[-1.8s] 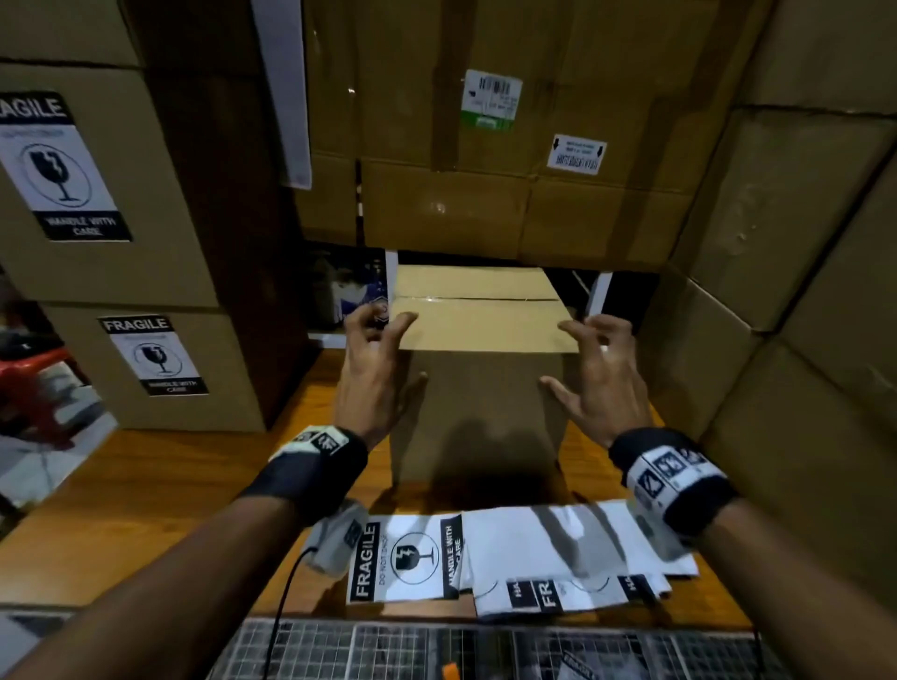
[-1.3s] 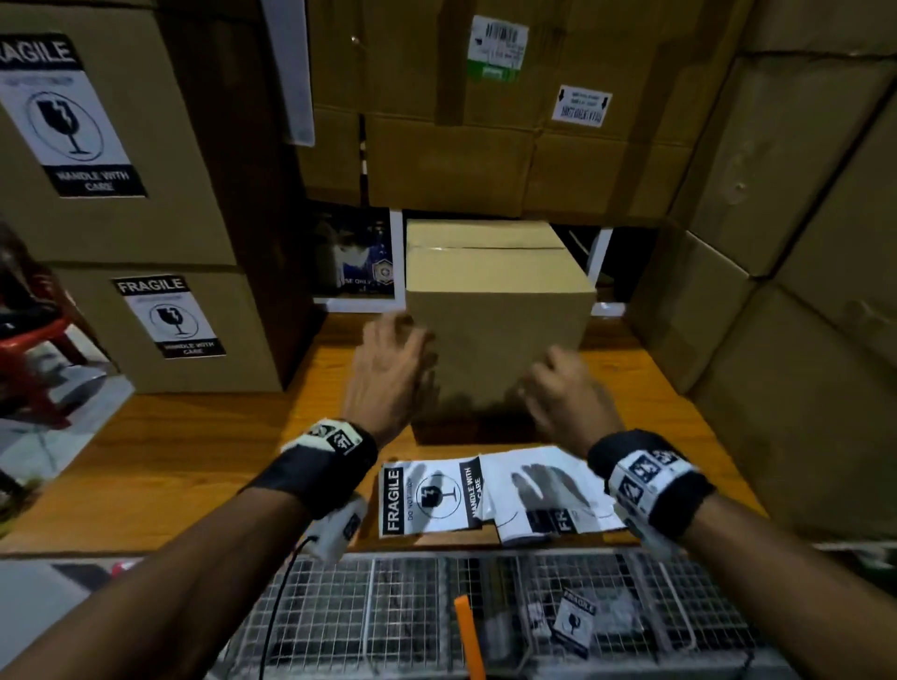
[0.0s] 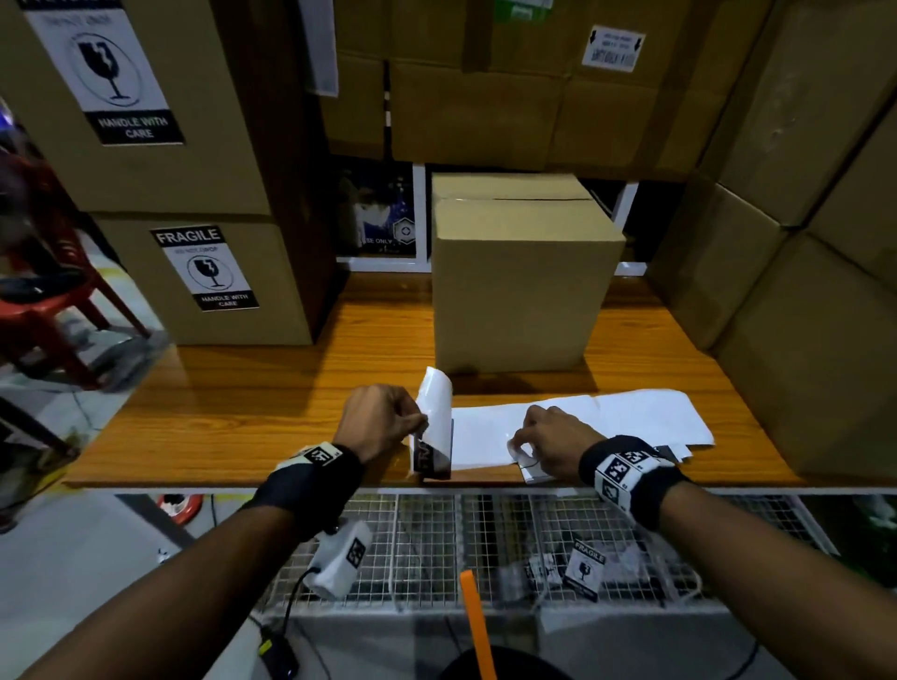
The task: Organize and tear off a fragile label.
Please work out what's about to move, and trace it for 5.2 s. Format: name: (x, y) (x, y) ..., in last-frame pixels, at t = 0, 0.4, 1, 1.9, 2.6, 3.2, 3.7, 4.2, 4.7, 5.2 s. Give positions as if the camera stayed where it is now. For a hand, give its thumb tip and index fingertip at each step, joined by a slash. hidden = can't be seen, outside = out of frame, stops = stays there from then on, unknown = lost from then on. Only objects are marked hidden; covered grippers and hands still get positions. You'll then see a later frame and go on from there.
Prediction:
strip of fragile labels: (484, 432) (454, 431) (444, 413) (501, 384) (649, 343) (597, 339) (600, 376) (639, 356) (600, 401) (646, 375)
left hand: (424, 419)/(416, 428) (367, 398)/(358, 404) (324, 371)/(318, 379) (478, 294)/(485, 275) (600, 443)/(575, 355) (501, 393)/(504, 343) (547, 388)/(546, 359) (570, 402)/(552, 381) (604, 351)/(600, 358) (602, 481)/(588, 453)
right hand: (536, 449)/(514, 448) (529, 450)/(512, 451) (536, 448)/(511, 448) (481, 317)/(496, 334) (722, 326)/(725, 321) (686, 320)/(679, 314) (664, 364)/(666, 364) (733, 347)/(738, 335) (615, 428)/(620, 386) (712, 334)/(720, 339)

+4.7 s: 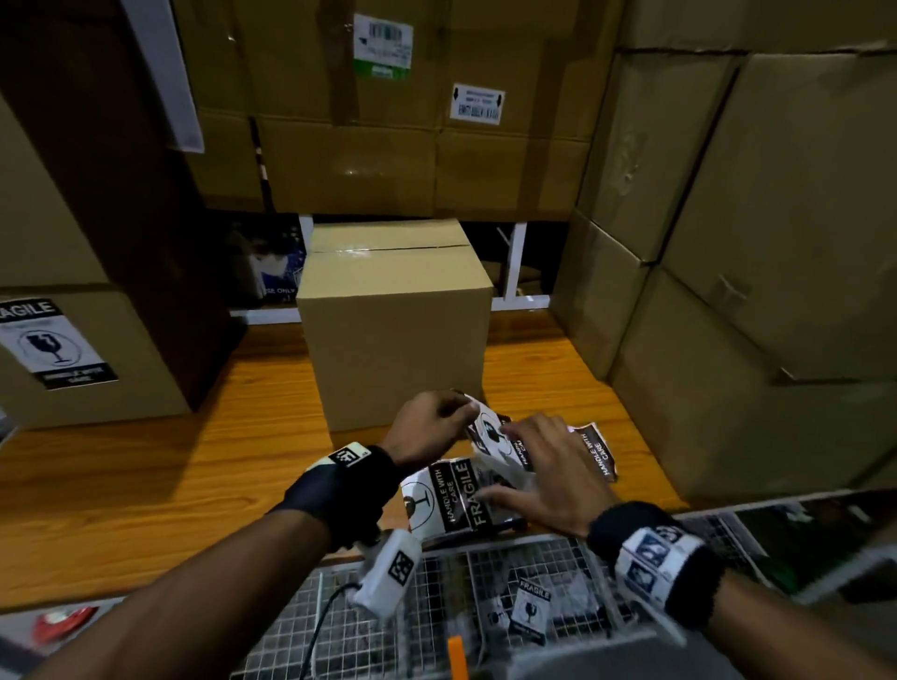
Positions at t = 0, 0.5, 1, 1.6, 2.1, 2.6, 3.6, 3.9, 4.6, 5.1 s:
strip of fragile labels: (502, 443) (546, 413) (589, 334) (490, 378) (481, 383) (486, 458) (491, 487) (491, 493) (477, 493) (479, 505)
left hand: (476, 402)/(477, 408) (489, 539)/(482, 506) (490, 527)/(479, 479) (466, 477)/(422, 390) (463, 466)/(442, 400) (426, 466)/(425, 449) (459, 506)/(471, 484) (471, 510)/(490, 473) (449, 520)/(440, 477) (449, 512)/(451, 476)
right hand: (479, 488)/(499, 435) (581, 374)/(586, 379) (637, 280)/(644, 281) (580, 294)/(588, 297) (546, 327)/(552, 323) (579, 424)/(586, 414) (508, 486)/(486, 476) (512, 494)/(492, 478) (468, 484)/(472, 466) (458, 479)/(468, 470)

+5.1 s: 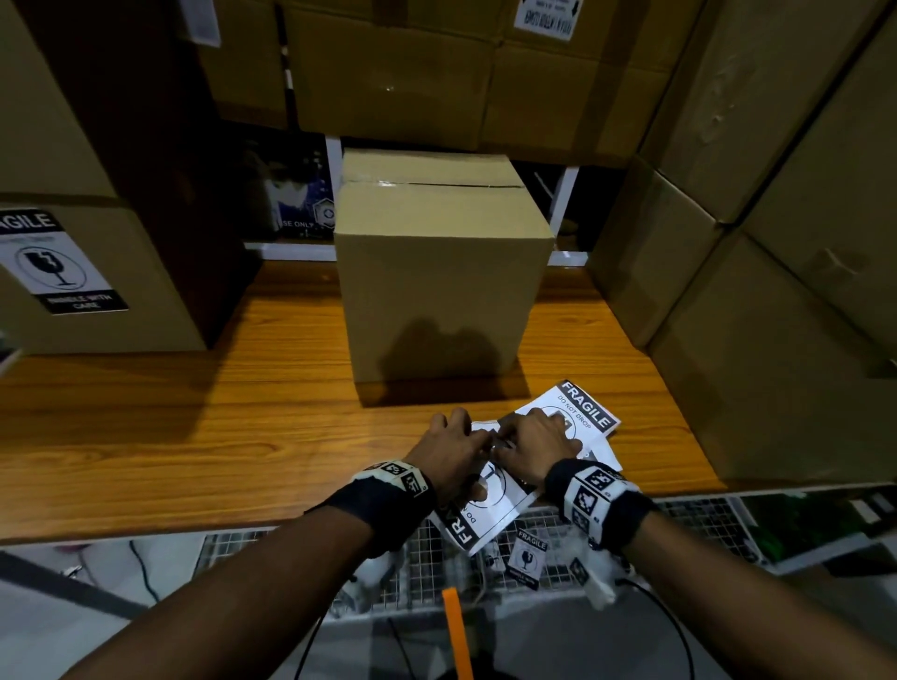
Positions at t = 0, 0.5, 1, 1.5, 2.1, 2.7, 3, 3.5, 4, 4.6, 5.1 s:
strip of fragile labels: (512, 470) (511, 471) (505, 465) (500, 459) (491, 461) (483, 476) stops
left hand: (480, 475)/(483, 438) (480, 480)/(474, 443) (465, 470)/(467, 450) (408, 467)/(412, 452) (426, 498)/(430, 464) (434, 474)/(432, 454) (435, 473)/(435, 451) (436, 471)/(435, 437) (463, 477)/(444, 457) (448, 479)/(446, 469) (462, 483)/(449, 471)
right hand: (492, 442)/(501, 434) (489, 443)/(500, 435) (501, 451)/(500, 440) (441, 528)/(454, 510) (467, 478)/(465, 484) (458, 479)/(455, 481) (459, 484)/(455, 486) (462, 476)/(456, 482) (458, 459)/(458, 461) (453, 456)/(454, 464) (461, 449)/(457, 470)

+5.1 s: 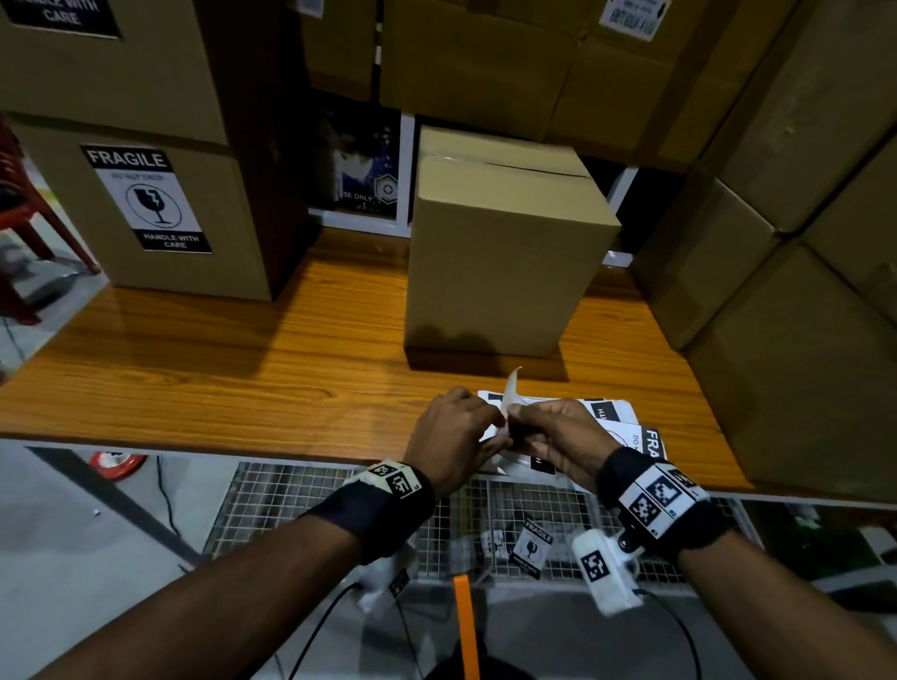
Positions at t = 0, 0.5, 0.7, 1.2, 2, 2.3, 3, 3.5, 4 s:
strip of fragile labels: (527, 435) (526, 434) (526, 433) (520, 435) (522, 440) (522, 442) (515, 448) (540, 445) (621, 457)
left hand: (506, 443)/(495, 430) (503, 439)/(495, 426) (505, 436)/(495, 424) (498, 428)/(491, 421) (495, 426)/(489, 422) (496, 422)/(491, 420) (499, 417)/(493, 398) (484, 490)/(490, 432) (481, 469)/(478, 446)
right hand: (510, 410)/(504, 429) (510, 421)/(505, 421) (513, 419)/(508, 421) (508, 414)/(499, 417) (503, 415)/(498, 417) (503, 413)/(496, 416) (508, 404)/(506, 403) (597, 360)/(609, 365) (723, 316)/(720, 292)

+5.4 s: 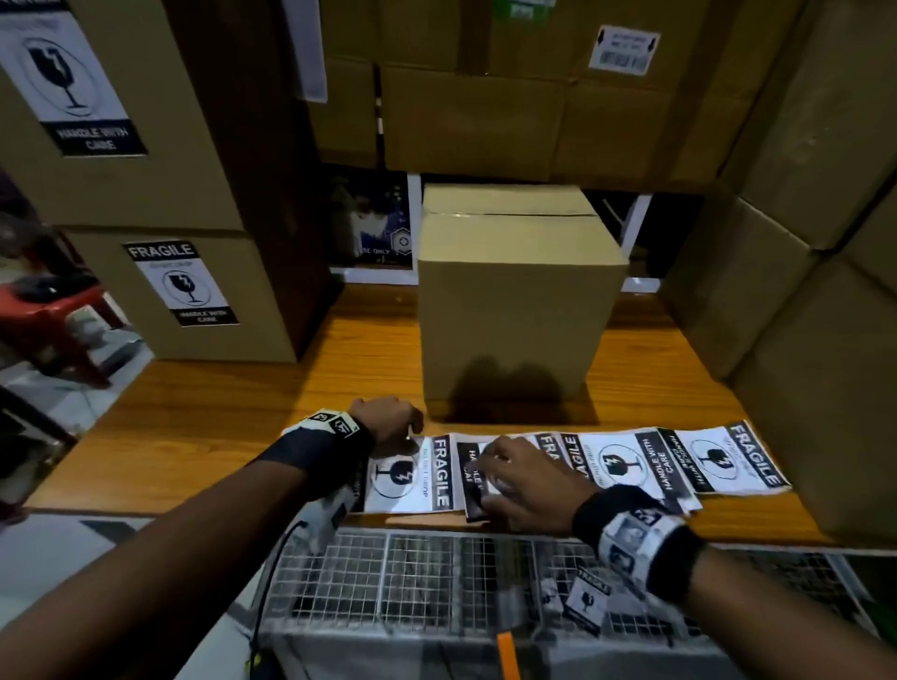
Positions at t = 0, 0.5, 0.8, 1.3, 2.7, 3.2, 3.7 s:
strip of fragile labels: (484, 474) (451, 475) (456, 475) stops
left hand: (416, 445)/(419, 428) (415, 468)/(428, 454) (426, 468)/(447, 425) (423, 478)/(444, 439) (440, 450)/(444, 440) (446, 436)/(451, 430) (434, 443)/(435, 435)
right hand: (483, 499)/(473, 467) (458, 488)/(454, 481) (461, 495)/(460, 475) (463, 494)/(458, 470) (464, 478)/(449, 456) (473, 481)/(454, 461) (466, 472)/(447, 448)

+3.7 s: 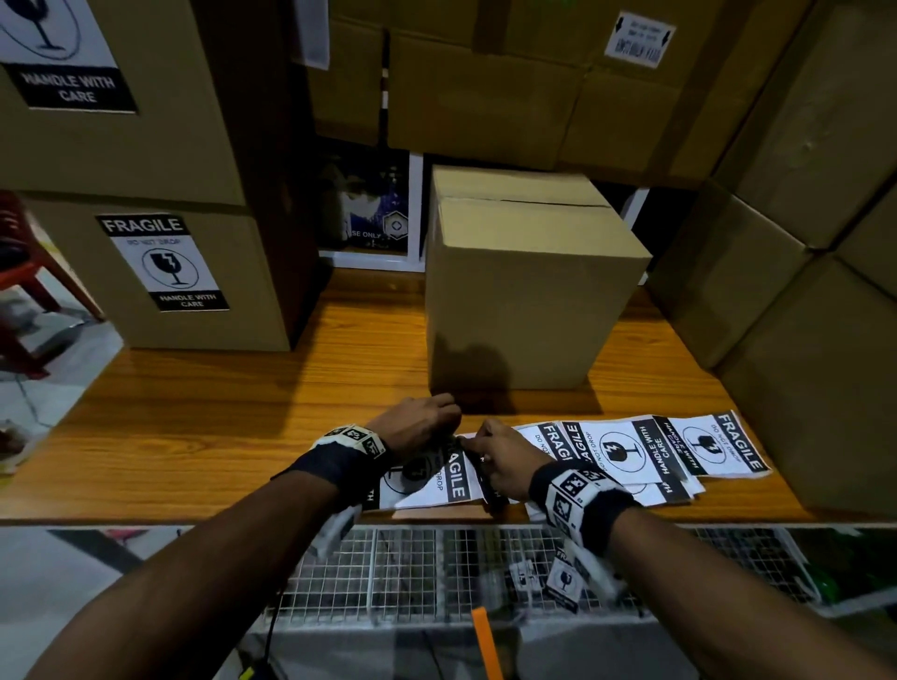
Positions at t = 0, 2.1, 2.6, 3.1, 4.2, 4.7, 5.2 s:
left hand: (447, 435)/(447, 426) (433, 442)/(432, 441) (415, 450)/(437, 433) (423, 412)/(432, 385) (454, 474)/(468, 467) (430, 466)/(438, 468) (412, 468)/(422, 474)
right hand: (481, 464)/(459, 439) (482, 468)/(457, 442) (477, 466)/(457, 440) (463, 473)/(459, 453) (481, 482)/(464, 444) (488, 484)/(466, 445) (484, 488)/(464, 449)

